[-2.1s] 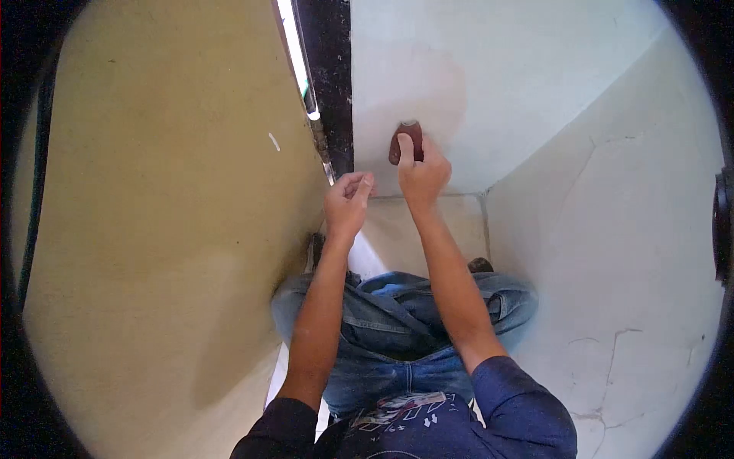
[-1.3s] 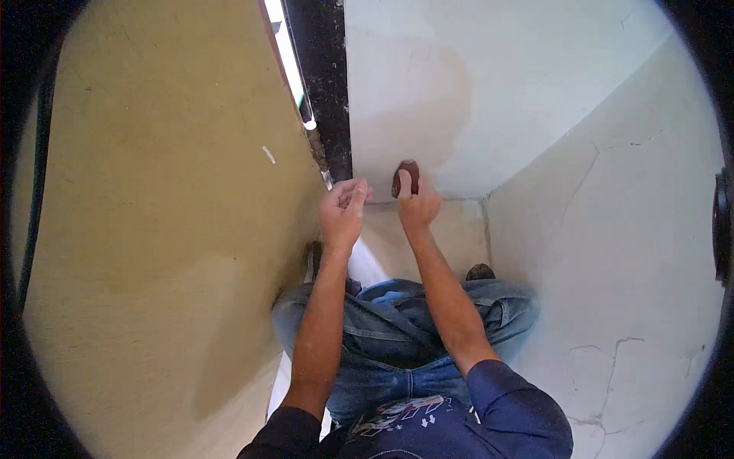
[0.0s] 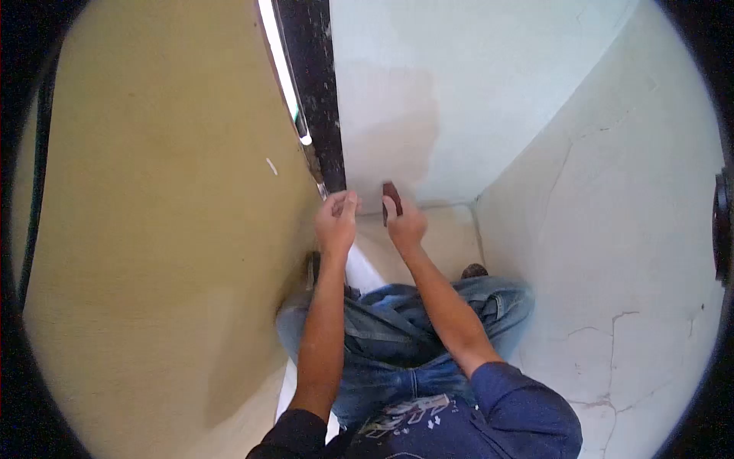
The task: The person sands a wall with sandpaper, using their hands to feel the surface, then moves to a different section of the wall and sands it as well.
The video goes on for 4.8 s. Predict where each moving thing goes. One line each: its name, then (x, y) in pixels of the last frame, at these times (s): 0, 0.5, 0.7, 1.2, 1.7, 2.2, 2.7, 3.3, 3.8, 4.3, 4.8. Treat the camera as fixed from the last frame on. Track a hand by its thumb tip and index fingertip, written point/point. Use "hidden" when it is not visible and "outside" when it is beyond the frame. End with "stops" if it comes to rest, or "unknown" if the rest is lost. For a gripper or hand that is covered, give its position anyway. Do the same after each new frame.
folded reddish-brown sandpaper: (391, 203) (390, 209) (381, 231) (385, 235) (363, 242) (388, 95) (378, 183) (371, 184) (407, 343) (411, 347) (433, 266)
left hand: (351, 189)/(350, 191) (362, 192)/(360, 195) (394, 213)/(376, 216) (387, 213)/(381, 221) (361, 204)/(369, 221) (332, 192)/(352, 206) (335, 192)/(347, 204) (326, 191)/(352, 194) (397, 224)/(393, 239) (390, 217)/(386, 227) (419, 256)/(423, 255)
right hand: (385, 195)/(396, 200) (383, 202)/(395, 205) (374, 237)/(384, 237) (379, 243)/(395, 246) (374, 272)/(360, 246) (389, 112)/(371, 67) (386, 192)/(358, 169) (375, 198)/(355, 178) (395, 267)/(402, 255) (418, 351)/(419, 325) (449, 278)/(452, 267)

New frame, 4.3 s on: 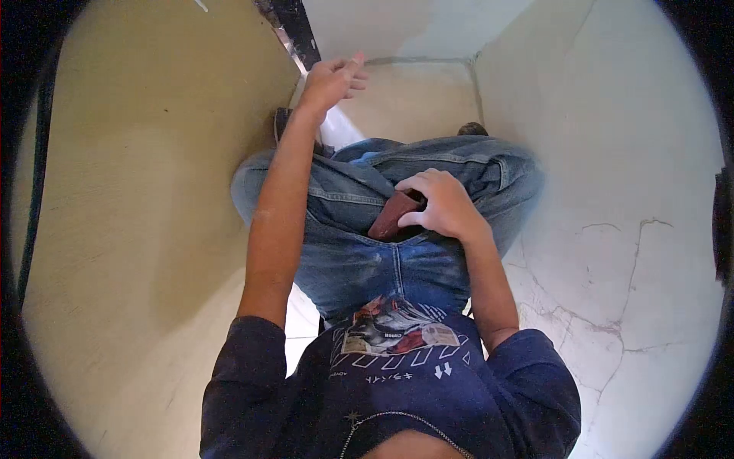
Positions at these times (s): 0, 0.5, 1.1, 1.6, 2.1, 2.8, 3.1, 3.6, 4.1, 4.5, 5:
folded reddish-brown sandpaper: (395, 216) (419, 110) (416, 93) outside hidden hidden outside hidden (314, 1) (355, 33) (379, 42)
left hand: (363, 54)/(361, 71) (399, 94)/(406, 98) (391, 62)/(396, 52) (356, 45)/(359, 52) (354, 29)/(356, 41) (357, 31)/(357, 42) (354, 33)/(352, 44) (355, 36)/(352, 46) (297, 24)/(337, 6) (318, 38)/(342, 28) (371, 57)/(351, 64)
right hand: (402, 221)/(403, 187) (440, 122)/(443, 109) (419, 109)/(412, 66) unknown

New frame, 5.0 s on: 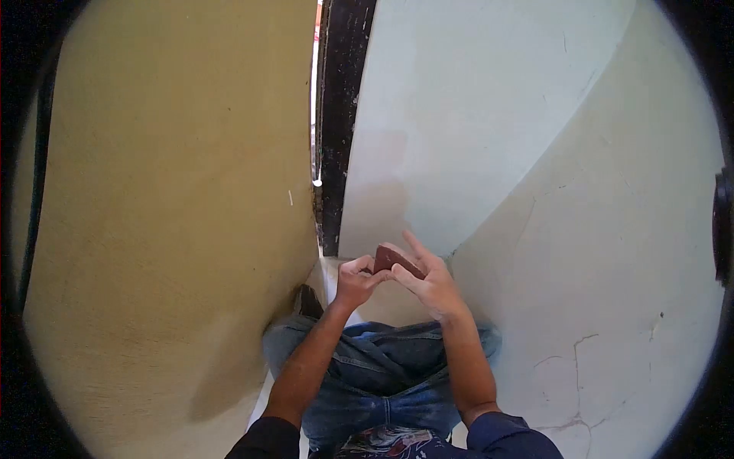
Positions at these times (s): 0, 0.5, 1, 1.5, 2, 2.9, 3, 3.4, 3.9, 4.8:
folded reddish-brown sandpaper: (397, 263) (393, 275) (374, 253) (407, 180) (410, 116) (396, 143) (398, 130) (412, 84) (408, 85) (395, 118)
left hand: (389, 271)/(376, 273) (386, 265)/(385, 253) (377, 257)/(393, 252) (367, 244)/(386, 252) (368, 237)/(383, 245) stops
right hand: (393, 266)/(402, 234) (372, 315)/(386, 251) (372, 281)/(360, 247) (413, 202)/(400, 174) (403, 142)/(390, 105) (375, 164)/(371, 134) (385, 153)/(378, 122) (400, 112)/(385, 78) (408, 118)/(384, 84) (410, 137)/(382, 107)

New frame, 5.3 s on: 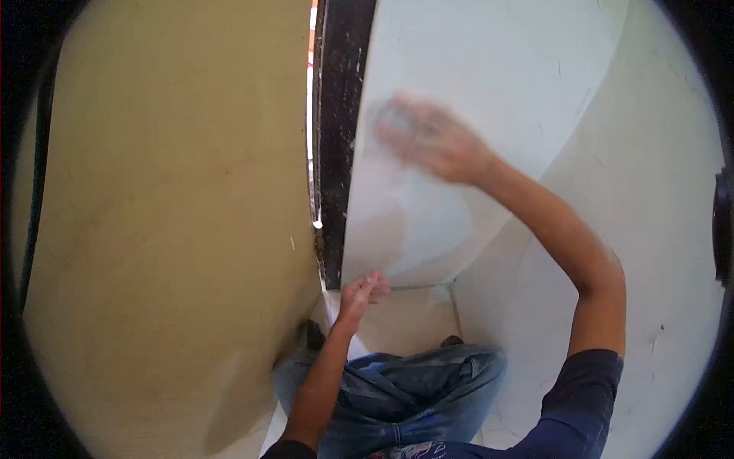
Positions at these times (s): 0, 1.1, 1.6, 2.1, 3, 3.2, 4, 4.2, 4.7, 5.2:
folded reddish-brown sandpaper: (404, 129) (422, 156) (481, 111) (447, 171) (463, 178) (443, 226) (448, 237) (455, 157) (434, 129) (374, 191)
left hand: (374, 272)/(382, 277) (376, 276)/(384, 280) (379, 277)/(386, 281) (384, 277)/(390, 282) (390, 280)/(395, 284) stops
right hand: (407, 154)/(384, 126) (429, 177)/(412, 153) (475, 138)/(473, 112) (458, 180)/(438, 168) (467, 191)/(466, 175) (454, 235)/(445, 224) (453, 255)/(453, 246) (452, 180)/(453, 164) (418, 138)/(410, 102) (384, 207)/(357, 188)

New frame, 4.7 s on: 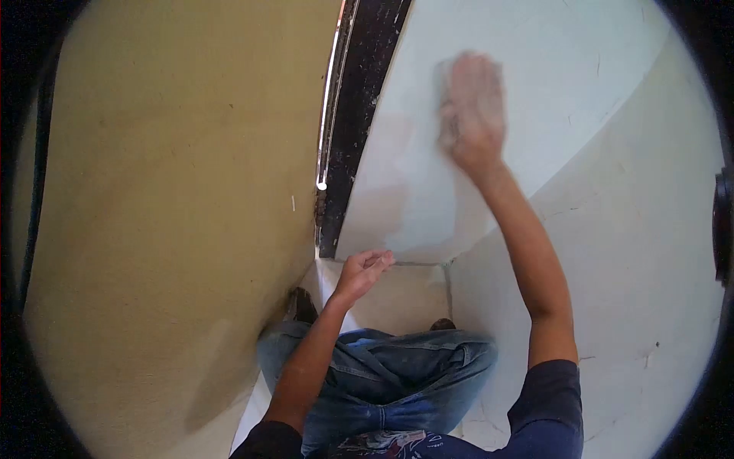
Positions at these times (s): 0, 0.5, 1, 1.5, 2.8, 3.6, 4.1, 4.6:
folded reddish-brown sandpaper: (463, 98) (387, 155) (372, 202) (366, 215) (413, 187) (478, 55) (465, 6) (449, 49)
left hand: (388, 255)/(390, 255) (387, 256)/(385, 257) (365, 244)/(371, 249) (356, 246)/(360, 255) (370, 249)/(369, 255) stops
right hand: (444, 105)/(443, 65) (395, 174)/(369, 148) (379, 218)/(355, 203) (367, 231)/(345, 216) (423, 203)/(395, 197) (479, 86)/(468, 47) (497, 26)/outside (455, 76)/(429, 29)

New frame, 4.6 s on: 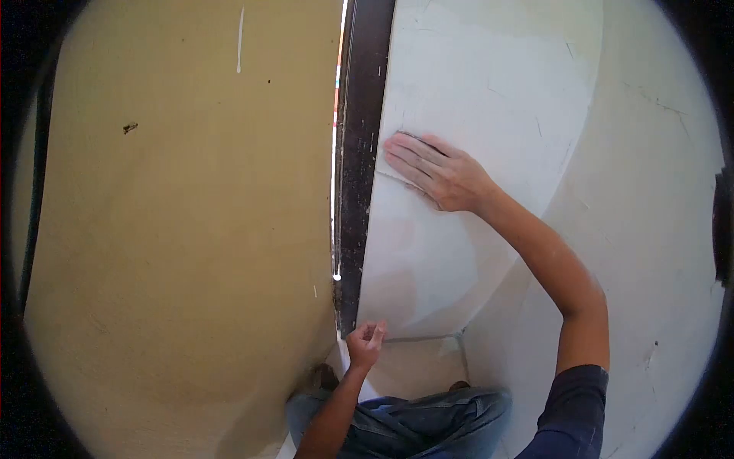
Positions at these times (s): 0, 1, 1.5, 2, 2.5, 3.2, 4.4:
folded reddish-brown sandpaper: (408, 164) (417, 47) (410, 65) (397, 239) (412, 263) (430, 362) (426, 373)
left hand: (382, 323)/(382, 328) (378, 324)/(379, 328) (382, 326)/(382, 331) (380, 325)/(380, 330) (383, 323)/(385, 326) (500, 261)/(510, 220) (448, 216)/(442, 172)
right hand: (417, 183)/(392, 153) (394, 59)/(418, 26) (393, 85)/(413, 49) (403, 248)/(387, 228) (421, 284)/(403, 262) (430, 367)/(430, 366) (428, 376)/(425, 372)

